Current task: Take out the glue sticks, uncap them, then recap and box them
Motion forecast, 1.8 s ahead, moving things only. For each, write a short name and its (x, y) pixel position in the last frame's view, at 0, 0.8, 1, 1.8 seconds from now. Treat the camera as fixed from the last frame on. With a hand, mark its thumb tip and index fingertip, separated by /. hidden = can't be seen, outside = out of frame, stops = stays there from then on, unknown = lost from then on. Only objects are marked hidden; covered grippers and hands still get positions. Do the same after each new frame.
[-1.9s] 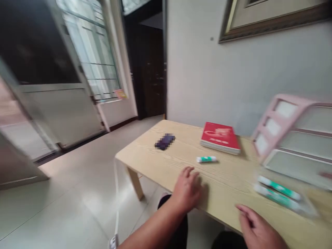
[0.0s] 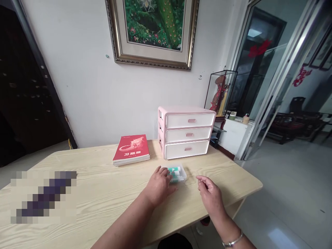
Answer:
left hand: (176, 185)/(173, 178) (174, 179)/(177, 175) (171, 181)/(176, 175) (170, 182)/(173, 166)
right hand: (198, 180)/(195, 178) (189, 162)/(187, 160) (183, 172)/(181, 166) (188, 148)/(186, 151)

